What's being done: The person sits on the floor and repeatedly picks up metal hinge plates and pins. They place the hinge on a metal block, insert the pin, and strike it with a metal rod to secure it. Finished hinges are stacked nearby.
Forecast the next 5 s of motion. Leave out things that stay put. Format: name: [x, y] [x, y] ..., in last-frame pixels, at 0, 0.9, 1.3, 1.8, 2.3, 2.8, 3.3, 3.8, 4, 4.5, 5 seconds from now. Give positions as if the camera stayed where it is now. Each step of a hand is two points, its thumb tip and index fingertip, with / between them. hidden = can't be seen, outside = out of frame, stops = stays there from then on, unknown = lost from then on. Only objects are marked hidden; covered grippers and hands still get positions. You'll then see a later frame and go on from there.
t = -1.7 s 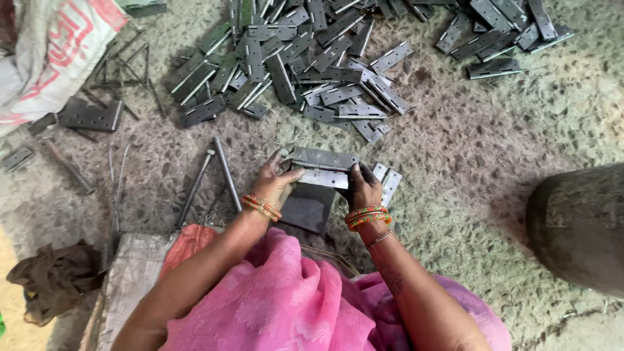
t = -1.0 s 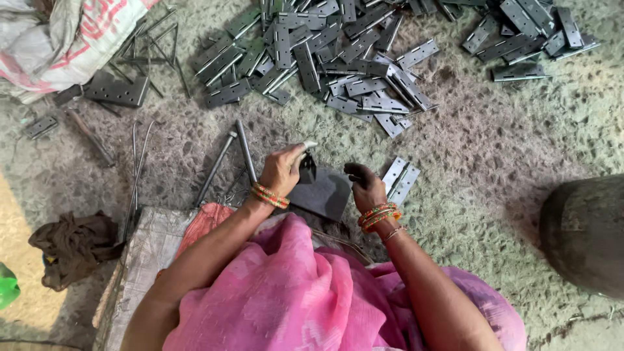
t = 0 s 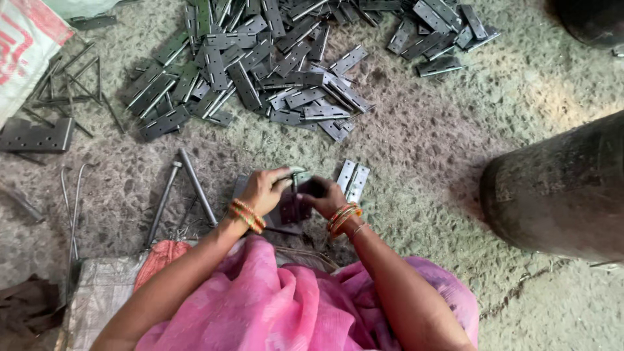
steel butt hinge: [295, 200] [343, 180] stops
steel butt hinge: [326, 112] [326, 110] [295, 153] [245, 146] [290, 197] [297, 196] [287, 202] [266, 179] [261, 181] [259, 181] [259, 190]
thick metal rod: [198, 187] [198, 187] [198, 187] [198, 187] [198, 187] [198, 187] [198, 187] [193, 189] [196, 187] [166, 113] [231, 188]
left hand: [288, 182]/[292, 168] [310, 116]/[311, 109] [290, 165]/[279, 160] [256, 165]/[241, 158] [277, 226]/[273, 213] [298, 219]/[291, 202] [287, 220]/[278, 198] [217, 215]/[193, 205] [208, 217]/[195, 204] [167, 161]/[165, 161] [226, 208]/[222, 212]
right hand: [300, 197]/[307, 183] [350, 181]/[360, 175] [354, 172]/[363, 163] [302, 194]/[298, 186] [290, 195]/[288, 197] [308, 193]/[301, 200] [296, 196]/[299, 188] [276, 180]/[273, 168] [274, 182]/[270, 171] [274, 183]/[275, 176] [274, 186]/[271, 179]

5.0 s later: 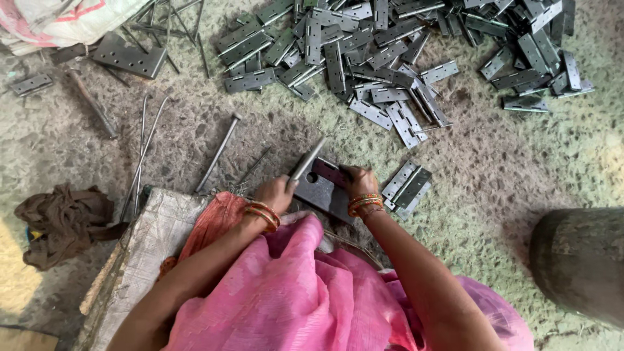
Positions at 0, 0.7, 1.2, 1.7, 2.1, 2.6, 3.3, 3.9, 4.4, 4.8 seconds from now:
steel butt hinge: [331, 173] [328, 178] [336, 185] [354, 186] [351, 194] [359, 186] [358, 175] stops
thick metal rod: [305, 163] [316, 122] [317, 175] [311, 146] [326, 195] [302, 183] [548, 211] [469, 125] [412, 140] [429, 185]
left hand: [294, 181]/[286, 184] [300, 166]/[289, 161] [300, 199]/[287, 200] [290, 180]/[280, 182] [302, 207]/[289, 204] [281, 198]/[268, 205] [364, 200]/[354, 160] [292, 135]/[320, 114] [331, 157]/[317, 164] [343, 183]/[337, 175]
right hand: [342, 173]/[341, 165] [328, 189]/[336, 176] [363, 183]/[367, 170] [348, 194]/[367, 177] [351, 201]/[365, 197] [353, 182]/[368, 181] [348, 180]/[353, 167] [345, 177]/[350, 168] stops

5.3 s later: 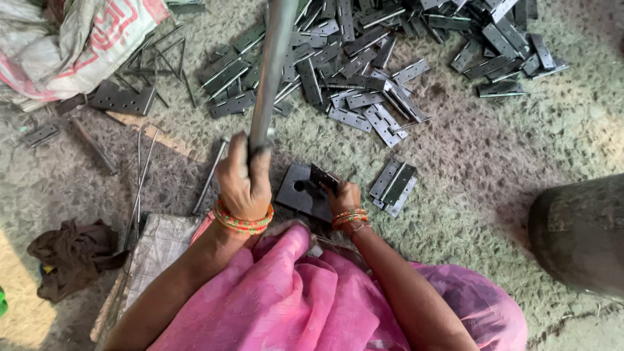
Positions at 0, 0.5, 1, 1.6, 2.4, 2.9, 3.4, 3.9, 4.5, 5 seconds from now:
steel butt hinge: [325, 179] [340, 183] [405, 191] [421, 156] [421, 156] [421, 156] [421, 156] hidden hidden hidden
steel butt hinge: [385, 125] [385, 125] [385, 125] [384, 126] [410, 170] [408, 178] stops
steel butt hinge: [365, 99] [365, 99] [365, 99] [365, 99] [365, 99] [369, 105] [347, 135] [319, 105] [351, 181] [356, 179]
thick metal rod: [271, 73] [301, 163] [276, 167] [273, 170] [269, 174] stops
left hand: [265, 154]/[261, 153] [280, 186]/[274, 186] [252, 175]/[249, 170] [375, 133]/[386, 126] [414, 163]/[407, 166] [360, 122]/[357, 99] [342, 139]/[336, 145] [316, 131]/[305, 117] [338, 202]/[331, 192] [344, 192]/[340, 179]
right hand: [324, 186]/[331, 182] [339, 183]/[344, 175] [412, 183]/[427, 180] [470, 145]/[467, 136] [469, 140]/[463, 132] [462, 141]/[456, 133] [431, 155]/[425, 146] [350, 201]/[345, 196] [351, 172]/[345, 178] [362, 174]/[348, 181]

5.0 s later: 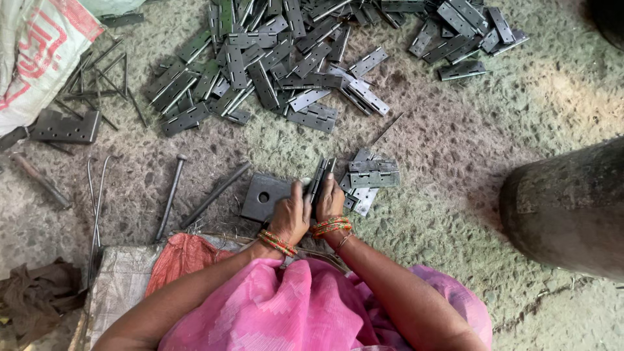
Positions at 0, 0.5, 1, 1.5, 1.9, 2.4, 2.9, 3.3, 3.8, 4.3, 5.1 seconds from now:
steel butt hinge: [321, 182] [312, 190] [315, 177] [298, 190] [308, 184] [304, 187] [310, 193] [306, 185] [336, 185] [407, 169] [407, 169]
steel butt hinge: [312, 117] [312, 117] [312, 117] [312, 117] [312, 117] [312, 117] [312, 117] [312, 117] [312, 117] [312, 117] [327, 118]
thick metal rod: [215, 195] [215, 195] [215, 195] [215, 195] [215, 195] [233, 126] [289, 191] [217, 91] [249, 171] [209, 177] [209, 177]
left hand: [309, 198]/[304, 184] [292, 189]/[288, 181] [297, 186]/[293, 171] [284, 189]/[282, 177] [205, 208]/[199, 201] [223, 163]/[217, 160] [275, 214]/[270, 193] [226, 162]/[217, 148] [238, 197]/[233, 196] [245, 161]/[254, 146] [328, 112]/[335, 104]
right hand: [329, 175]/[317, 183] [330, 174]/[325, 189] [329, 170]/[323, 168] [309, 194]/[306, 184] [309, 189]/[307, 179] [306, 191]/[303, 179] [308, 193]/[303, 184] [307, 189]/[303, 178] [341, 174]/[344, 167] [404, 138]/[410, 123] [377, 135]/[372, 129]

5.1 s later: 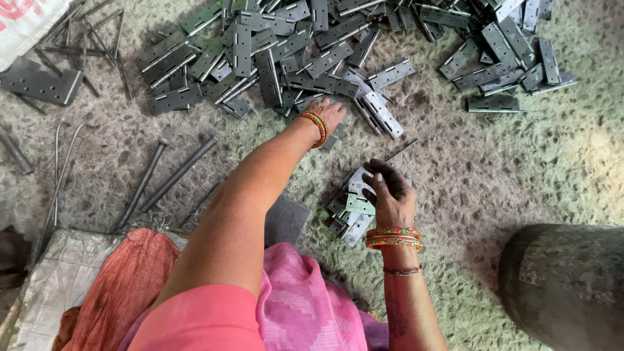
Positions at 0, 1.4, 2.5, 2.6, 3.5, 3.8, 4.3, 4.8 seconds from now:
steel butt hinge: [327, 129] [375, 228] stops
steel butt hinge: [310, 100] [325, 99] [286, 119] [266, 88] [293, 220] [290, 219] [287, 213] [285, 215]
left hand: [329, 121]/[339, 112] [309, 108]/[312, 95] [277, 134]/[280, 127] [258, 126]/[261, 113] [286, 236]/[275, 221] [277, 222]/[275, 216] [270, 208]/[270, 200] [270, 209]/[269, 201]
right hand: [378, 173]/[374, 163] [384, 168]/[379, 158] [327, 196]/[320, 187] [313, 203]/[306, 196] [292, 207]/[293, 209] [294, 209]/[298, 199] [293, 218]/[293, 209] [294, 221]/[295, 216]

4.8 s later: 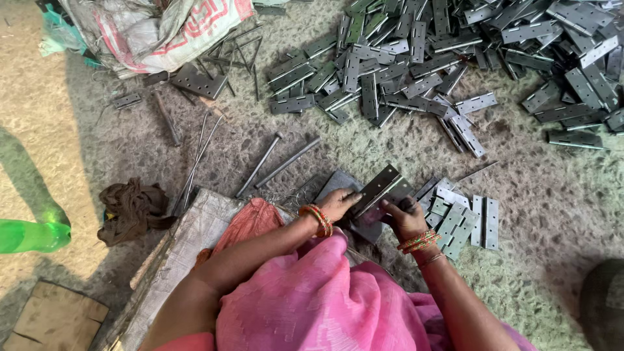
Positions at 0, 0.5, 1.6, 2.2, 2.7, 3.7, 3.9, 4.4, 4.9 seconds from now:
steel butt hinge: [380, 196] [383, 193] [381, 197] [368, 193] [438, 206] [461, 223] stops
steel butt hinge: [337, 99] [337, 99] [337, 99] [337, 99] [337, 99] [334, 93] [338, 102] [333, 142] [352, 122]
thick metal rod: [287, 163] [287, 163] [391, 180] [394, 161] [315, 148] [294, 150] stops
left hand: [360, 196]/[355, 193] [269, 164]/[267, 159] [356, 201]/[352, 190] [344, 186]/[343, 170] [295, 165]/[288, 164] [321, 97]/[319, 84] [329, 116]/[323, 102] [326, 158]/[319, 151] [348, 141]/[338, 129]
right hand: [387, 203]/[387, 199] [380, 200]/[380, 194] [378, 198]/[379, 184] [371, 198]/[369, 186] [433, 210]/[437, 200] [415, 201]/[413, 190] [417, 200]/[414, 190] [409, 211]/[408, 201] [381, 227]/[380, 218]

